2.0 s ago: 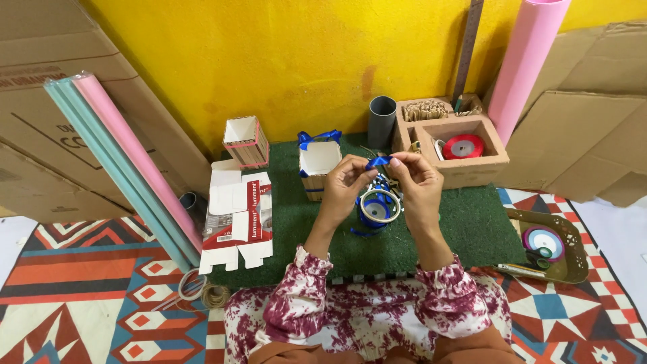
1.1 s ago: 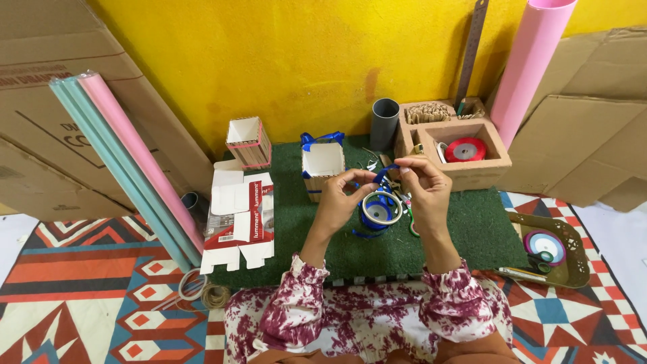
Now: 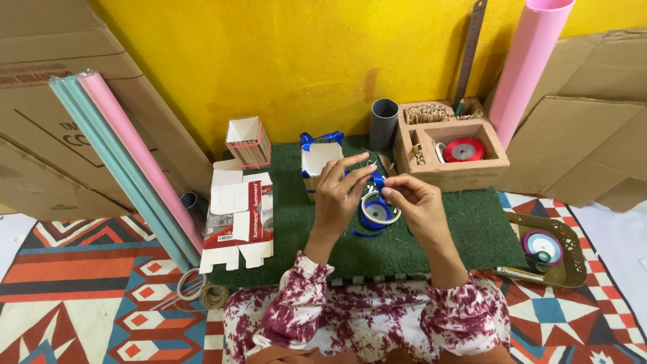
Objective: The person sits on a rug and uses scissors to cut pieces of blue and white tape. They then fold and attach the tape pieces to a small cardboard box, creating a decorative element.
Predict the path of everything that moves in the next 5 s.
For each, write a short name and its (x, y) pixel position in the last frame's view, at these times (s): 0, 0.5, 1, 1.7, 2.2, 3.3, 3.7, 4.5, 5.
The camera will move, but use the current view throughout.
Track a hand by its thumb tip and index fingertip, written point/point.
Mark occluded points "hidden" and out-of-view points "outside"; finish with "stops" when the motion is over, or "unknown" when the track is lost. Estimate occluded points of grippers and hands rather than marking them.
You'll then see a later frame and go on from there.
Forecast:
small blue ribbon bow: (377, 180) (384, 179) (387, 180) (388, 179) (385, 180) (378, 176) (368, 175) (339, 166) (338, 164)
left hand: (370, 173)/(377, 167) (378, 183)/(378, 178) (382, 185)/(378, 176) (387, 185)/(375, 176) (384, 187)/(372, 177) (382, 185)/(358, 164) (369, 181)/(350, 162) (328, 181)/(326, 167) (332, 177)/(329, 173)
right hand: (383, 191)/(382, 184) (388, 186)/(390, 178) (392, 185)/(394, 177) (393, 185)/(399, 178) (390, 187)/(397, 180) (383, 185)/(403, 177) (370, 184)/(389, 169) (340, 172)/(354, 158) (341, 168)/(354, 155)

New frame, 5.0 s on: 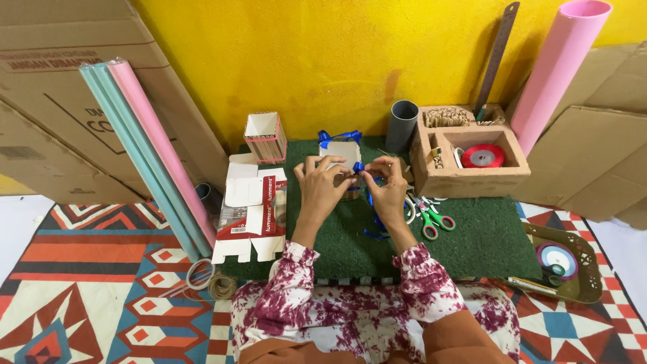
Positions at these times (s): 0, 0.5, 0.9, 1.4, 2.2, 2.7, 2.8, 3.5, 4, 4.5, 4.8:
small blue ribbon bow: (358, 168) (356, 170) (355, 171) (357, 172) (357, 173) (358, 174) (358, 174) (357, 174) (381, 172) (405, 192) (423, 195)
left hand: (352, 181)/(349, 176) (352, 181)/(350, 175) (348, 177)/(351, 174) (347, 178)/(349, 176) (349, 184)/(349, 178) (348, 181)/(348, 178) (349, 181)/(348, 178) (337, 187)/(334, 170) (341, 185)/(333, 172) (395, 228)/(394, 222) (397, 224)/(394, 222)
right hand: (361, 172)/(376, 160) (362, 174)/(359, 166) (362, 173)/(359, 168) (362, 176)/(359, 171) (361, 180)/(357, 169) (361, 179)/(359, 174) (361, 180)/(359, 175) (361, 179)/(356, 172) (376, 181)/(375, 173) (407, 204)/(405, 188) (423, 203)/(424, 198)

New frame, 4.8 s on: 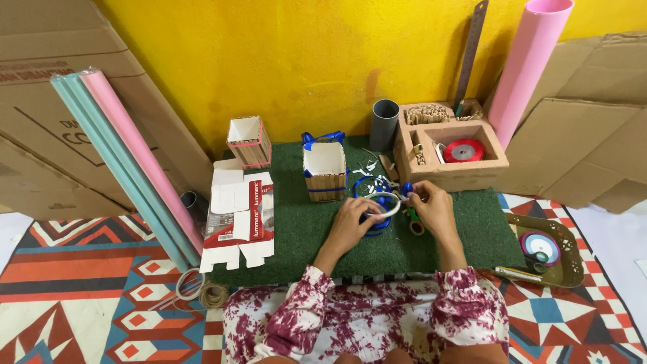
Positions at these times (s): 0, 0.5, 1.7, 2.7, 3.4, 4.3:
small blue ribbon bow: (406, 189) (379, 211) hidden hidden hidden hidden
thin white tape roll: (382, 205) (359, 190) (370, 195) (372, 199) (373, 197) (375, 191)
green-handled scissors: (413, 216) (413, 216) (413, 216) (424, 218) (410, 206) (411, 202)
left hand: (382, 219)/(379, 217) (350, 201)/(351, 199) (372, 190)/(374, 185) (370, 189)/(370, 186) (379, 186)/(379, 183) (389, 186)/(388, 183)
right hand: (407, 196)/(407, 192) (384, 214)/(381, 213) (380, 182)/(373, 181) (429, 231)/(433, 220) (416, 227)/(417, 195) (418, 218)/(419, 202)

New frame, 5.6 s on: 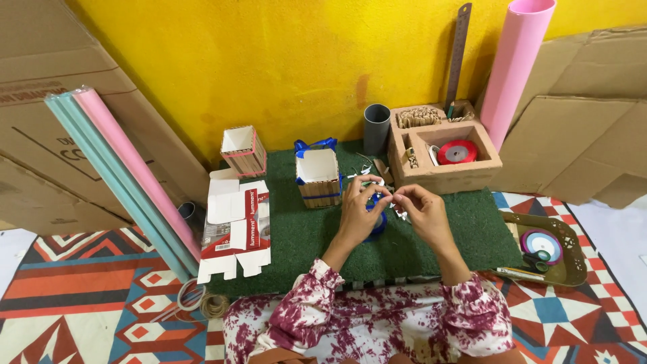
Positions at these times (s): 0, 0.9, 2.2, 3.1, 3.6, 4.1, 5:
thin white tape roll: (372, 189) (366, 173) stops
small piece of white tape: (391, 194) (416, 188) (388, 199) (386, 198) (383, 196) stops
left hand: (392, 196)/(388, 196) (382, 187)/(390, 186) (387, 202)/(386, 204) (383, 200)/(382, 204) (379, 198)/(377, 201) stops
right hand: (394, 197)/(393, 195) (423, 189)/(422, 185) (387, 203)/(389, 201) (387, 201)/(389, 200) (388, 202)/(389, 197) (382, 198)/(384, 200) (396, 192)/(395, 194)

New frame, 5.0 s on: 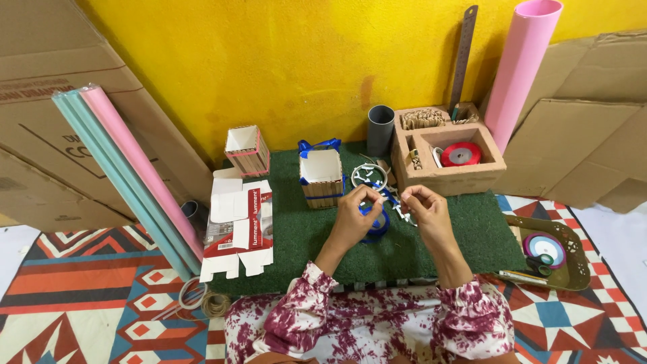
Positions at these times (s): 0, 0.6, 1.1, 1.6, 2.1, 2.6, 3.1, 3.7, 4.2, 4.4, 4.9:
small blue ribbon bow: hidden hidden hidden hidden (363, 210) (372, 201) (374, 197) (365, 191) (363, 186) stops
small piece of white tape: (384, 198) (380, 194) (388, 203) (391, 198) (398, 200) (384, 200) (381, 198) (372, 195) (367, 193) stops
left hand: (382, 200)/(378, 205) (377, 196)/(376, 199) (385, 204)/(386, 204) (377, 209)/(375, 200) (365, 217)/(366, 212) (362, 201)/(365, 195) (376, 206)/(370, 185) (369, 196)/(354, 191) (366, 192)/(370, 194) (359, 189)/(362, 193) (363, 192)/(358, 189)
right hand: (401, 196)/(400, 198) (406, 189)/(410, 195) (390, 202)/(388, 201) (397, 198)/(395, 198) (406, 198)/(404, 193) (387, 206)/(387, 197) (379, 201)/(388, 183) (372, 199)/(381, 184) (366, 197)/(365, 193) (376, 195)/(375, 192) (367, 197)/(365, 195)

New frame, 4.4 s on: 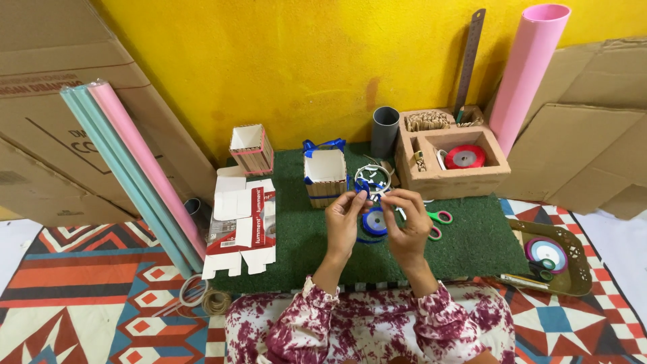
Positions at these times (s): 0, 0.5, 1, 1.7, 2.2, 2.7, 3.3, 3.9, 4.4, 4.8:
left hand: (366, 192)/(369, 197) (370, 196)/(365, 193) (367, 197)/(363, 189) (372, 199)/(364, 188) (370, 199)/(363, 186) (367, 197)/(356, 186) (369, 196)/(353, 184) (372, 193)/(365, 186) (377, 195)/(378, 197) (374, 198)/(376, 200)
right hand: (383, 199)/(382, 197) (375, 201)/(373, 199) (380, 197)/(377, 195) (381, 191)/(383, 188) (378, 192)/(380, 189) (372, 195)/(374, 189) (377, 192)/(376, 190) (380, 194)/(389, 184) (380, 196)/(389, 187) (382, 198)/(384, 189)

